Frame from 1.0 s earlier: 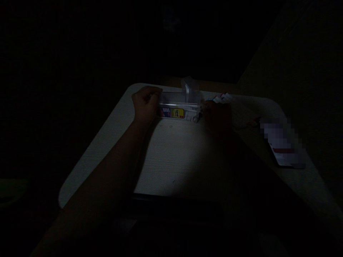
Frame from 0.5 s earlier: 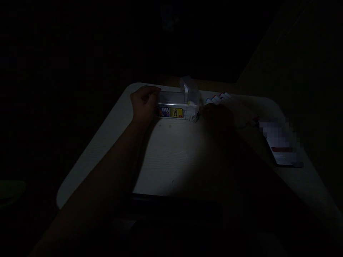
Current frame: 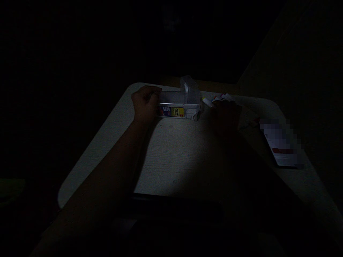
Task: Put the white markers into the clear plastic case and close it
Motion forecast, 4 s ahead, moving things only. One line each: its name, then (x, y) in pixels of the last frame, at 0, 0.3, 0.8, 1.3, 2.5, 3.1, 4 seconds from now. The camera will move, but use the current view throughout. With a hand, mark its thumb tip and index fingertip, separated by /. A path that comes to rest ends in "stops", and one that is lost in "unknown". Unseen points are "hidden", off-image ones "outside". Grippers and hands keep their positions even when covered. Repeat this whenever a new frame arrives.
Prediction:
right hand: (214, 109)/(214, 106) (218, 111)/(214, 106) (197, 113)/(190, 108) (198, 115)/(193, 107) (201, 115)/(193, 105) unknown

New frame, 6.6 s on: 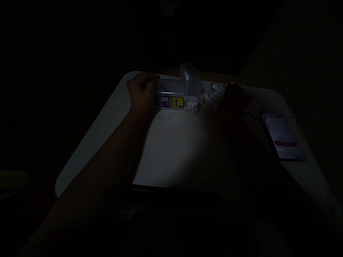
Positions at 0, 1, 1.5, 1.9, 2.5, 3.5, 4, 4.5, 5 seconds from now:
white marker: hidden hidden hidden hidden hidden (190, 101) (197, 97) (226, 80) hidden
left hand: (156, 77)/(157, 80) (153, 80)/(157, 80) (153, 81)/(158, 80) (153, 80)/(158, 80) (155, 81)/(159, 81) (154, 82)/(160, 82) (151, 82)/(157, 80) (149, 80)/(154, 78) (149, 79)/(155, 79)
right hand: (226, 96)/(227, 87) (198, 103)/(194, 104) (198, 103)/(196, 106) (197, 105)/(194, 105) (198, 104)/(197, 104) (200, 109)/(191, 101) (204, 101)/(209, 98) (224, 85)/(228, 81) (226, 92)/(223, 93)

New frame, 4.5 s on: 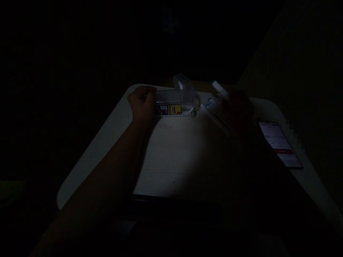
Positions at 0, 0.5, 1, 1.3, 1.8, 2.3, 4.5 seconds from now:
white marker: (215, 119) (215, 119) (215, 119) (198, 113) (203, 112) (191, 113) hidden
right hand: (222, 97)/(225, 93) (223, 102)/(221, 104) (214, 105)/(209, 102) (198, 115)/(192, 114) (201, 114)/(198, 109) (200, 116)/(194, 110) (238, 100)/(236, 100)

